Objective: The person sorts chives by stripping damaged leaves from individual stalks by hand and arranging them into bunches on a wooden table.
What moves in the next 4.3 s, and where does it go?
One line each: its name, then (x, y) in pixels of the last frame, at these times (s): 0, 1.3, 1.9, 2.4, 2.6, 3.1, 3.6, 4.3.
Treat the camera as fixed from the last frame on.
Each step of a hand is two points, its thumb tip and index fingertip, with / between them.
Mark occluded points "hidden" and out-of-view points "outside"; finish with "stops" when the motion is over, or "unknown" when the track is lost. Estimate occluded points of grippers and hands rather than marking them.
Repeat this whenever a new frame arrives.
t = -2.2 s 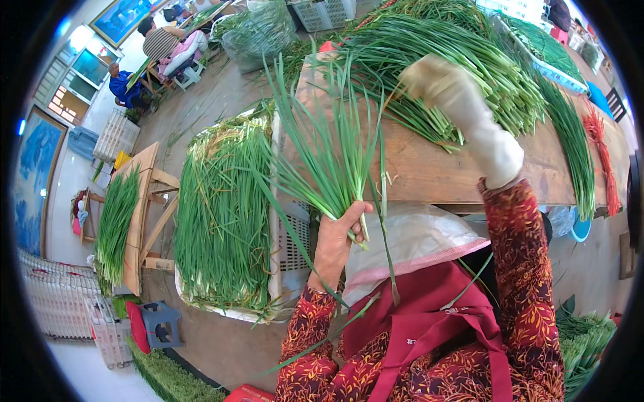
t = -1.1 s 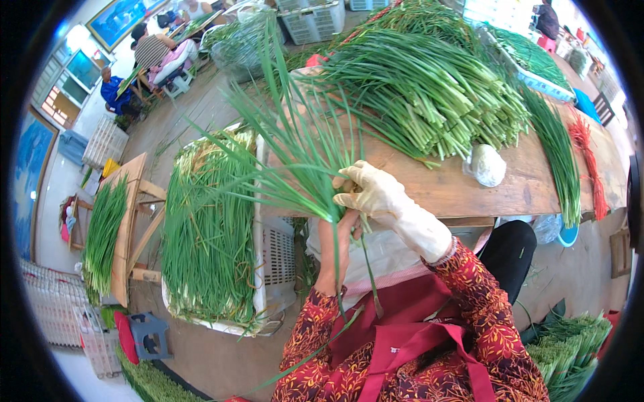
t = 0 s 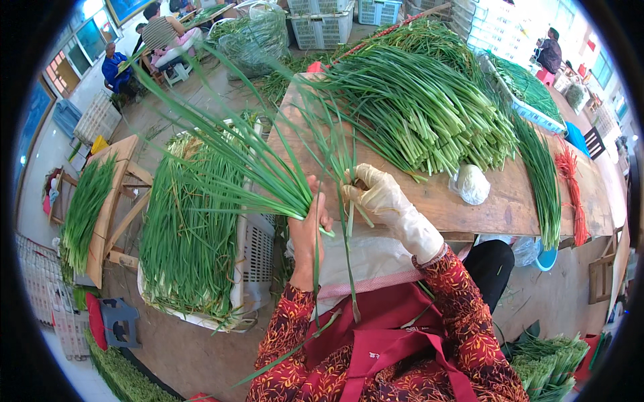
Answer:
bunch of green chives: (264, 176) (281, 175) (299, 185) (290, 193) (293, 191) (304, 180) (248, 164) (290, 183)
chive stalk with withered leaf: hidden (380, 145) (338, 167) (378, 120) (354, 150) (328, 171) hidden hidden
left hand: (321, 194)/(314, 180) (312, 182)/(317, 175) (351, 201)/(346, 188) (335, 209)/(333, 190) (329, 203)/(334, 195) (348, 195)/(343, 194) (295, 172)/(290, 174) (332, 197)/(334, 198)
right hand: (345, 191)/(344, 183) (412, 177)/(422, 169) (381, 195)/(372, 207) (399, 172)/(392, 166) (378, 193)/(374, 185) (377, 195)/(371, 195) (373, 250)/(376, 236) (371, 182)/(368, 182)

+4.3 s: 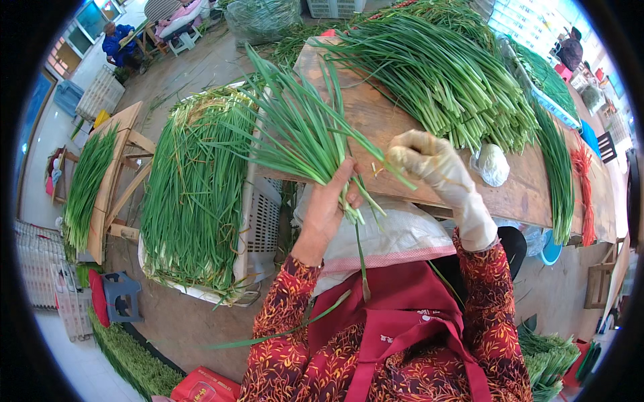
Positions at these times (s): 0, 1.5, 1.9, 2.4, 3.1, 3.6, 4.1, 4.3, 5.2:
bunch of green chives: (307, 146) (323, 175) (324, 181) (327, 185) (325, 175) (350, 166) (370, 181) (366, 186) (367, 189)
left hand: (352, 164)/(353, 164) (376, 223)/(372, 220) (369, 227)/(369, 223) (372, 231)/(369, 212) (360, 211)/(368, 194) (393, 185)/(403, 166) (407, 206)/(421, 180) (426, 222)/(425, 190) (418, 226)/(416, 198)
right hand: (398, 149)/(392, 150) (365, 156)/(361, 140) (452, 82)/(439, 80) (356, 167)/(354, 158) (392, 198)/(396, 189) (409, 213)/(411, 206) (431, 211)/(415, 225) (435, 220)/(426, 228) (429, 210)/(428, 202)

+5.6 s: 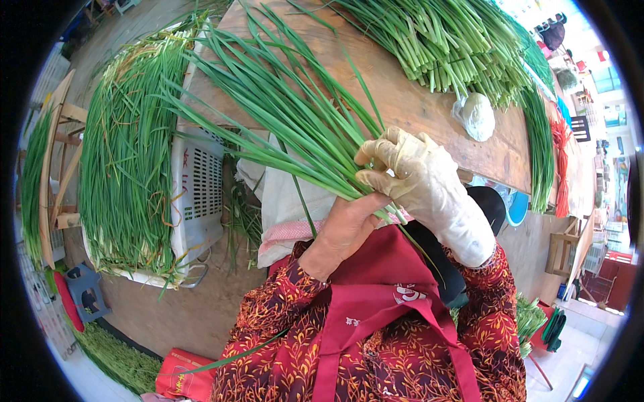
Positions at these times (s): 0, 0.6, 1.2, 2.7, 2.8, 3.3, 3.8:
bunch of green chives: (312, 136) (311, 141) (338, 120) (312, 110) (301, 115) (318, 148) (470, 208)
left hand: (388, 194)/(389, 165) (380, 199)/(379, 148) (425, 162)/(426, 129) (387, 157)/(407, 156) (390, 161)/(412, 153) (431, 220)/(438, 177) (477, 298)/(475, 291)
right hand: (370, 177)/(371, 159) (412, 115)/(405, 114) (485, 161)/(449, 110) (453, 161)/(431, 113) (446, 163)/(432, 107) (425, 253)/(408, 211) (462, 309)/(442, 291)

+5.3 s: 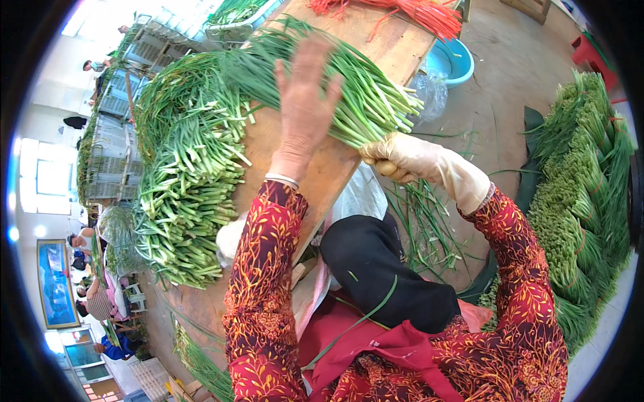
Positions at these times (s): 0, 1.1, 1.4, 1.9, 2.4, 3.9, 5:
small bunch of green chives: hidden hidden hidden hidden hidden (196, 320) (236, 327)
single chive stalk: hidden hidden hidden (206, 355) (212, 343) hidden hidden
left hand: (332, 72)/(311, 38) (325, 102)/(297, 87) (329, 99)/(303, 82) (283, 292)/(262, 272) (245, 328)/(229, 326) (232, 328)/(231, 313) (260, 339)/(264, 326)
right hand: (362, 149)/(370, 164) (367, 101)/(366, 72) (383, 88)/(371, 63) (302, 264)/(298, 256) (235, 322)/(229, 312) (200, 308)/(210, 311) (243, 329)/(253, 324)

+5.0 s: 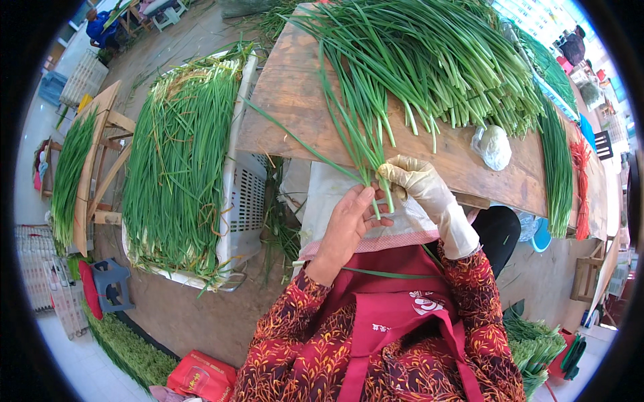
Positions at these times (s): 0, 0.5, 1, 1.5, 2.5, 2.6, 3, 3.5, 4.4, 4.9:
small bunch of green chives: (360, 151) (362, 154) (365, 151) (355, 146) (191, 140) (212, 137) (295, 121) (307, 121) (236, 147) (339, 119)
few loose chive stalks: (374, 100) (374, 100) (374, 100) (374, 100) (374, 100) (374, 100) (342, 98) (368, 92) hidden hidden
left hand: (377, 193)/(379, 186) (385, 190)/(383, 183) (383, 182)/(391, 183) (382, 186)/(388, 187) (230, 161)/(243, 134) (267, 150)/(282, 133) (328, 143)/(323, 141) (333, 158)/(345, 158) (283, 144)/(296, 144) (367, 150)/(367, 153)
right hand: (385, 166)/(379, 173) (386, 174)/(394, 164) (402, 208)/(407, 199) (377, 172)/(371, 161) (363, 210)/(369, 187) (352, 161)/(368, 149) (349, 141)/(360, 143) (379, 137)/(376, 140) (365, 141)/(374, 143) (379, 151)/(379, 155)

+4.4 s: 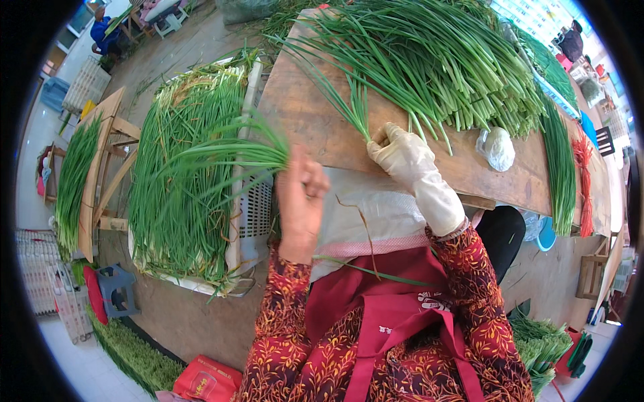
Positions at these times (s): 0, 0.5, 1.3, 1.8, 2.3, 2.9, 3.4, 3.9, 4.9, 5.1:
small bunch of green chives: (247, 153) (347, 125) (324, 117) (321, 115) (350, 114) (195, 140) (252, 109) (339, 124) (332, 114) (228, 104)
left hand: (293, 150)/(305, 150) (375, 155)/(375, 157) (352, 145)/(355, 145) (350, 146)/(356, 139) (379, 142)/(376, 150) (241, 133)/(251, 130) (291, 134)/(295, 132) (386, 140)/(390, 138) (366, 140)/(370, 140) (289, 93)/(288, 84)
right hand: (372, 146)/(381, 147) (386, 156)/(386, 160) (383, 154)/(381, 156) (406, 134)/(403, 140) (384, 153)/(387, 157) (395, 164)/(393, 170) (383, 192)/(384, 162) (418, 136)/(432, 133) (410, 146)/(412, 146) (376, 201)/(375, 187)

